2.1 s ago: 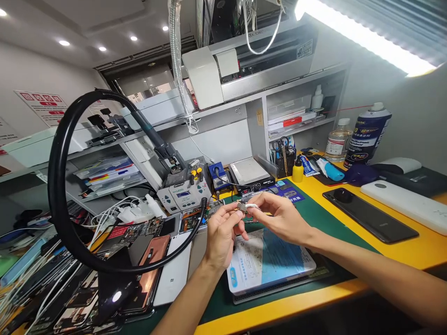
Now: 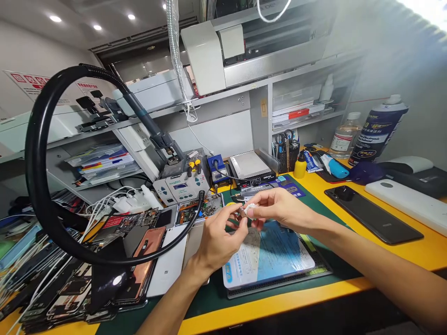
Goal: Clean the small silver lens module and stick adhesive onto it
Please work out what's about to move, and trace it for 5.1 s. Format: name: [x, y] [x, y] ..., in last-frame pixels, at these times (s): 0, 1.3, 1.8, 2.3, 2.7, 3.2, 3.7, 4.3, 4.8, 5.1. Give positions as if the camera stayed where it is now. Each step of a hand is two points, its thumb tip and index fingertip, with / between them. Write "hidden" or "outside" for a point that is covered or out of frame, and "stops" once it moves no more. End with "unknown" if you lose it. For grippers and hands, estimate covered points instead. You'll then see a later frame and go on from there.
left hand: [248, 222]/[248, 204] [252, 222]/[249, 210] [247, 222]/[247, 209] [245, 220]/[245, 207] [241, 218]/[244, 208] [238, 217]/[243, 209] [237, 218]/[242, 210] [240, 216]/[243, 211] stops
right hand: [247, 213]/[247, 214] [249, 211]/[243, 213] [247, 212]/[239, 212] [247, 210]/[239, 209] [247, 209]/[242, 210] [246, 213]/[240, 216] [245, 214]/[237, 214] [246, 210]/[240, 209] stops

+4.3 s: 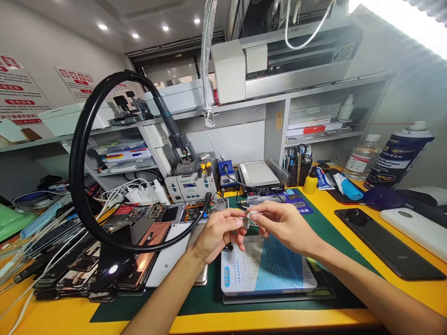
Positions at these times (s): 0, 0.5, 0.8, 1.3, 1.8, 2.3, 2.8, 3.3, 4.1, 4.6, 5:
left hand: [246, 221]/[249, 218] [246, 222]/[249, 219] [245, 222]/[248, 220] [244, 222]/[248, 218] [246, 222]/[248, 218] [245, 223]/[248, 218] [244, 223]/[249, 217] [244, 223]/[246, 210] stops

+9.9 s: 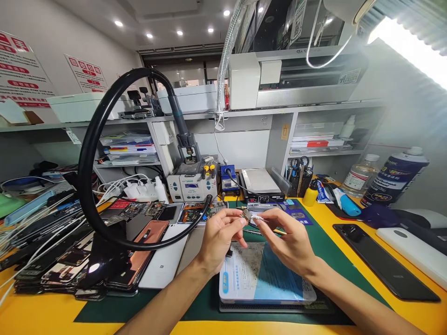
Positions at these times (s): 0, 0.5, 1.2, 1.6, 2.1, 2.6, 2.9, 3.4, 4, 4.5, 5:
small silver lens module: [247, 215] [247, 215] [246, 215] [248, 217] [250, 219] [249, 221] [248, 221] [248, 222] stops
left hand: [247, 218]/[243, 214] [248, 219]/[244, 216] [244, 217]/[243, 213] [249, 220]/[245, 215] [249, 221]/[247, 217] [248, 221]/[247, 218] [243, 219]/[244, 215] [243, 224]/[248, 217] [244, 227]/[250, 219] stops

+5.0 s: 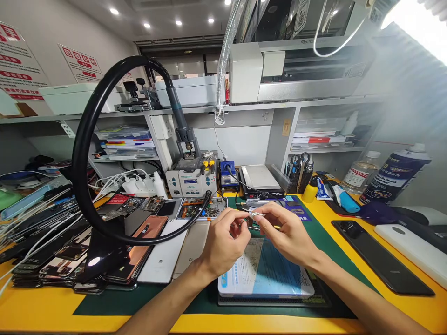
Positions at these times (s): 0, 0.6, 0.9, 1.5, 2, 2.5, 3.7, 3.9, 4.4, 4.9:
small white cleaning wipe: [254, 214] [252, 214] [251, 213] [252, 215] [250, 220] [250, 220] [249, 224] [251, 220] [249, 222] [248, 222]
left hand: [244, 224]/[251, 217] [243, 224]/[250, 215] [241, 222]/[246, 212] [241, 222]/[246, 211] [241, 222]/[246, 211] [242, 220]/[246, 211] [243, 219]/[245, 211] [245, 221]/[246, 212] [244, 212]/[239, 206] [246, 216]/[246, 210]
right hand: [256, 218]/[253, 218] [258, 221]/[250, 218] [259, 223]/[249, 221] [258, 220]/[250, 216] [258, 225]/[248, 221] [257, 225]/[249, 221] [256, 228]/[247, 224] [258, 225]/[249, 219] stops

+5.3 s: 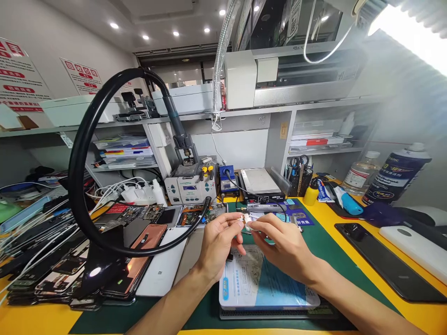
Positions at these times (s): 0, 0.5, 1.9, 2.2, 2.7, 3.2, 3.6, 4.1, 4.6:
small silver lens module: [247, 219] [245, 217] [249, 224] [247, 222] [252, 227] [254, 227] [254, 225] [250, 227] [250, 227]
small white cleaning wipe: [249, 227] [255, 222] [255, 217] [256, 217] [258, 222] stops
left hand: [245, 220]/[243, 216] [242, 218]/[241, 214] [248, 225]/[248, 222] [244, 229]/[250, 222] [246, 237]/[258, 234] [245, 237]/[260, 233] [257, 227]/[255, 238] [252, 229]/[249, 241] [252, 230]/[248, 243]
right hand: [258, 230]/[248, 226] [259, 226]/[254, 225] [257, 221]/[253, 221] [255, 215]/[255, 221] [257, 221]/[258, 224] [257, 225]/[259, 225] [259, 222]/[262, 225] [254, 223]/[254, 226] [254, 222]/[254, 228]

